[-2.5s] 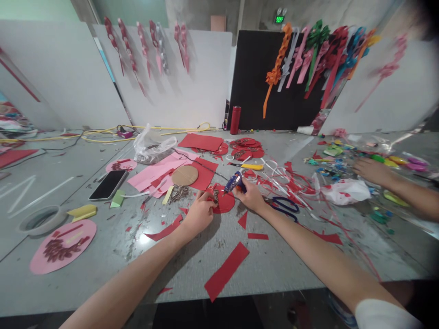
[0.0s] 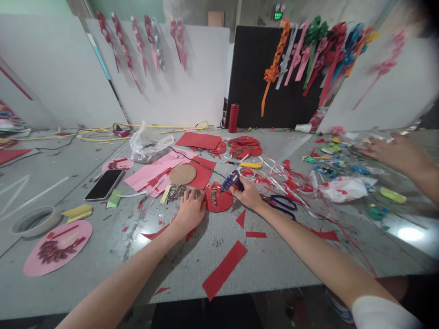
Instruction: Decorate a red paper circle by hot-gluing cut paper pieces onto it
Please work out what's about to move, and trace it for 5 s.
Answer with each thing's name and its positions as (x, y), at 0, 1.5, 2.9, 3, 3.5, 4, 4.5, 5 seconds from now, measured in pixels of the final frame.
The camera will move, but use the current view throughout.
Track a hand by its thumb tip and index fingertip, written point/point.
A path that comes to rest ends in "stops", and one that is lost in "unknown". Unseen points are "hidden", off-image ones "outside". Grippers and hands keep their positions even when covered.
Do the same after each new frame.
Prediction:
left hand: (203, 202)/(207, 195) (203, 203)/(206, 195) (203, 203)/(205, 194) (203, 203)/(205, 194) (203, 202)/(205, 194) (203, 202)/(205, 194) (203, 202)/(205, 195) (188, 188)/(189, 191)

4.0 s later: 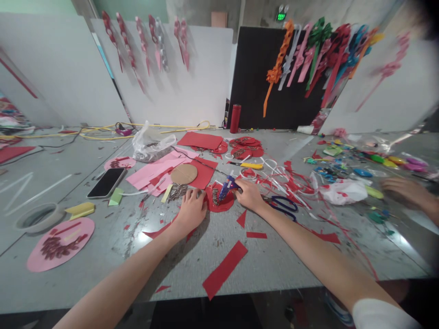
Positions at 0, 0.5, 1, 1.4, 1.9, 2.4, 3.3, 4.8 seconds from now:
blue hot glue gun: (228, 186) (231, 182) (235, 178) stops
left hand: (204, 202)/(207, 194) (204, 202)/(206, 195) (189, 187)/(190, 191) (185, 180)/(186, 180) (176, 181)/(179, 179) (186, 189)/(186, 191) (192, 185)/(196, 185) (208, 188)/(206, 189)
right hand: (234, 189)/(231, 185) (235, 187)/(234, 182) (235, 185)/(238, 181) stops

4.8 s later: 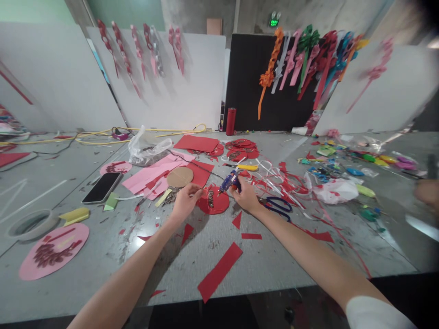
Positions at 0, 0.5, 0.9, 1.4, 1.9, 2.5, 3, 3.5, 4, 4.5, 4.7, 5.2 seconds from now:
small brown cut paper piece: (202, 189) (196, 194) (194, 194) (187, 190) (196, 193) (211, 203) (213, 205) (213, 205) (213, 205) (213, 206) (213, 205) hidden
left hand: (203, 191)/(201, 192) (193, 190)/(193, 190) (191, 188)/(190, 188) (183, 182)/(180, 183) (194, 185)/(194, 186) (210, 201)/(213, 203) (214, 201)/(215, 206) (214, 202)/(214, 208) (214, 204)/(214, 207) (200, 203)/(218, 203) (197, 206)/(216, 207) (197, 208)/(216, 209)

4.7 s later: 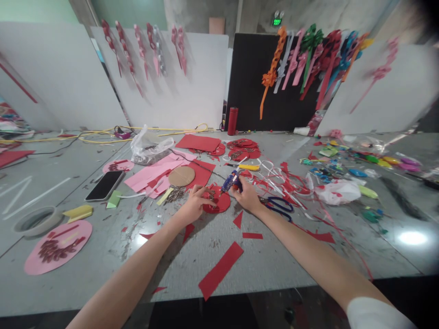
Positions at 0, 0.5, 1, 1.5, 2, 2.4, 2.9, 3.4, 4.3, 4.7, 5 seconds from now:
blue hot glue gun: (231, 180) (231, 180) (231, 181) (230, 181) (227, 183) (226, 187) stops
left hand: (199, 205)/(217, 207) (198, 207)/(217, 208) (200, 206)/(217, 209) (200, 205)/(216, 209) (196, 202)/(208, 204) (198, 213)/(214, 214) (199, 214)/(215, 216) stops

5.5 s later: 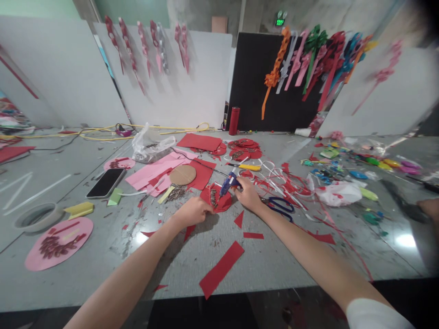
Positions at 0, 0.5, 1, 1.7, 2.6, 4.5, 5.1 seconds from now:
small brown cut paper piece: hidden hidden (184, 186) (201, 189) (217, 204) hidden (218, 205)
left hand: (201, 213)/(215, 216) (193, 199)/(200, 202) (182, 188)/(179, 189) (196, 188)/(201, 189) (211, 205)/(220, 207) unknown

